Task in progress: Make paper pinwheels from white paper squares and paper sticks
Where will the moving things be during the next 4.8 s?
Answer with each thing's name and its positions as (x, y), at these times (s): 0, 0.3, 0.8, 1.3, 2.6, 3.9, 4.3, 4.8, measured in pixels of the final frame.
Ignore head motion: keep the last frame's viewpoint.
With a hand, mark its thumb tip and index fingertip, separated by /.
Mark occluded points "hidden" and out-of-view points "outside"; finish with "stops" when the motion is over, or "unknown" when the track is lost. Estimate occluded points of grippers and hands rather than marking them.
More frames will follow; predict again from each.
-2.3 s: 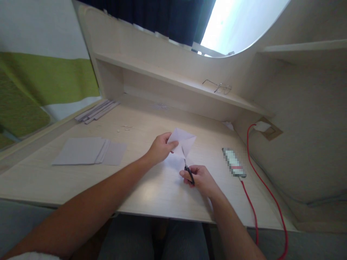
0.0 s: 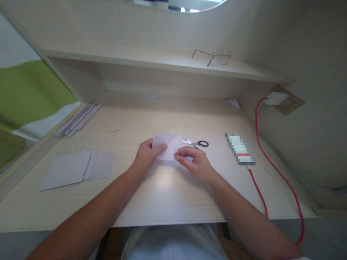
right hand: (176, 157)/(175, 157) (178, 154)/(178, 154) (179, 154)/(179, 155) (179, 155)/(179, 154) (179, 155)/(182, 151) (179, 154)/(188, 149) (183, 159)/(177, 155) (178, 158)/(175, 158)

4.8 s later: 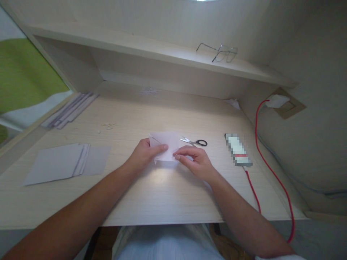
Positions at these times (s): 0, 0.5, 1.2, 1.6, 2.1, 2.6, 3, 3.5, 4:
white paper square: (165, 146) (166, 147) (165, 147) (166, 147) (167, 146) (172, 145) (171, 141) (168, 141) (166, 143)
right hand: (176, 156)/(173, 157) (175, 159)/(173, 159) (176, 158)/(172, 158) (176, 157)/(173, 156) (177, 155)/(178, 154) (176, 156)/(177, 153) (174, 157)/(176, 155) (172, 159)/(172, 157) (181, 152)/(184, 154)

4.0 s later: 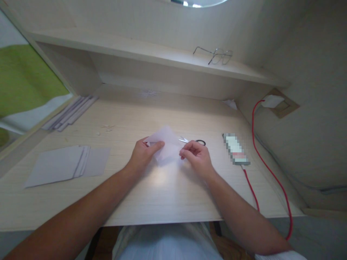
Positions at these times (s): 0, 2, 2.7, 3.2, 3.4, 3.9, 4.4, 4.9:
left hand: (165, 143)/(163, 142) (173, 147)/(169, 147) (172, 147)/(168, 146) (169, 147)/(167, 147) (168, 146)/(167, 146) (169, 146)/(166, 148) stops

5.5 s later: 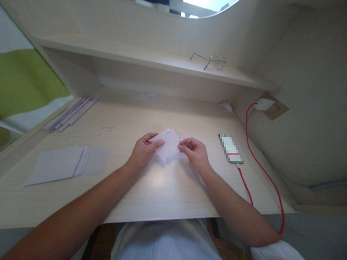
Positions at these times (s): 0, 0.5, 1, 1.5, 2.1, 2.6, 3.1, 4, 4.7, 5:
left hand: (166, 143)/(163, 138) (167, 145)/(164, 145) (167, 148)/(166, 146) (169, 148)/(167, 147) stops
right hand: (177, 147)/(180, 145) (176, 153)/(174, 148) (175, 153)/(174, 152) (176, 153)/(176, 152) (176, 151)/(179, 150) (176, 151)/(178, 150) (176, 151)/(177, 150) (176, 152)/(177, 151) (176, 151)/(181, 150) (176, 151)/(181, 150)

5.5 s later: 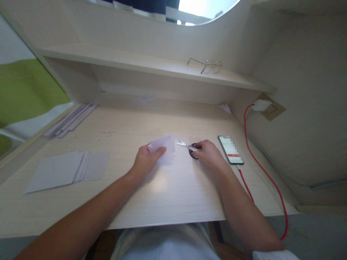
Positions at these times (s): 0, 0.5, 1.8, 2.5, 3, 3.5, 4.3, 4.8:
white paper square: (162, 147) (158, 143) (150, 137) (150, 137) (149, 137) (151, 138) (168, 148) (163, 148)
black-handled scissors: (190, 147) (187, 144) (177, 155) (178, 155) (178, 155) (185, 148) (193, 140) (186, 144)
left hand: (168, 148)/(164, 149) (162, 144)/(160, 143) (156, 138)/(153, 136) (156, 138)/(153, 136) (156, 138)/(153, 136) (157, 140)/(154, 139) (167, 149)/(164, 142) (168, 149)/(167, 146)
right hand: (194, 152)/(194, 148) (189, 149)/(190, 148) (175, 165)/(181, 163) (175, 165)/(182, 163) (174, 165)/(183, 164) (179, 159)/(186, 156) (181, 148)/(188, 147) (174, 152)/(182, 151)

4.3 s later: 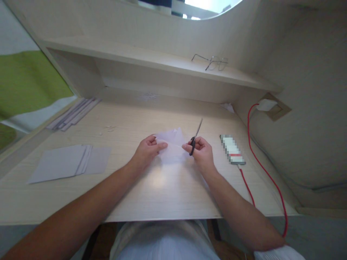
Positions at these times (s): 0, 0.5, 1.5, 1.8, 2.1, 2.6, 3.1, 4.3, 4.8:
white paper square: (170, 144) (165, 144) (149, 132) (149, 132) (149, 132) (149, 132) (168, 151) (151, 133) (150, 132)
black-handled scissors: (196, 138) (188, 141) (176, 152) (176, 151) (176, 152) (177, 152) (193, 138) (179, 150) (177, 154)
left hand: (169, 145)/(166, 139) (170, 145)/(169, 143) (155, 132)/(154, 130) (155, 132)/(153, 130) (155, 132)/(153, 130) (155, 132)/(153, 130) (168, 152)/(166, 153) (156, 134)/(156, 133) (156, 134)/(155, 131)
right hand: (183, 146)/(190, 145) (176, 149)/(184, 149) (173, 161)/(174, 161) (173, 161)/(175, 161) (173, 161)/(176, 162) (172, 161)/(177, 163) (182, 147)/(186, 144) (175, 159)/(177, 158) (174, 163)/(177, 164)

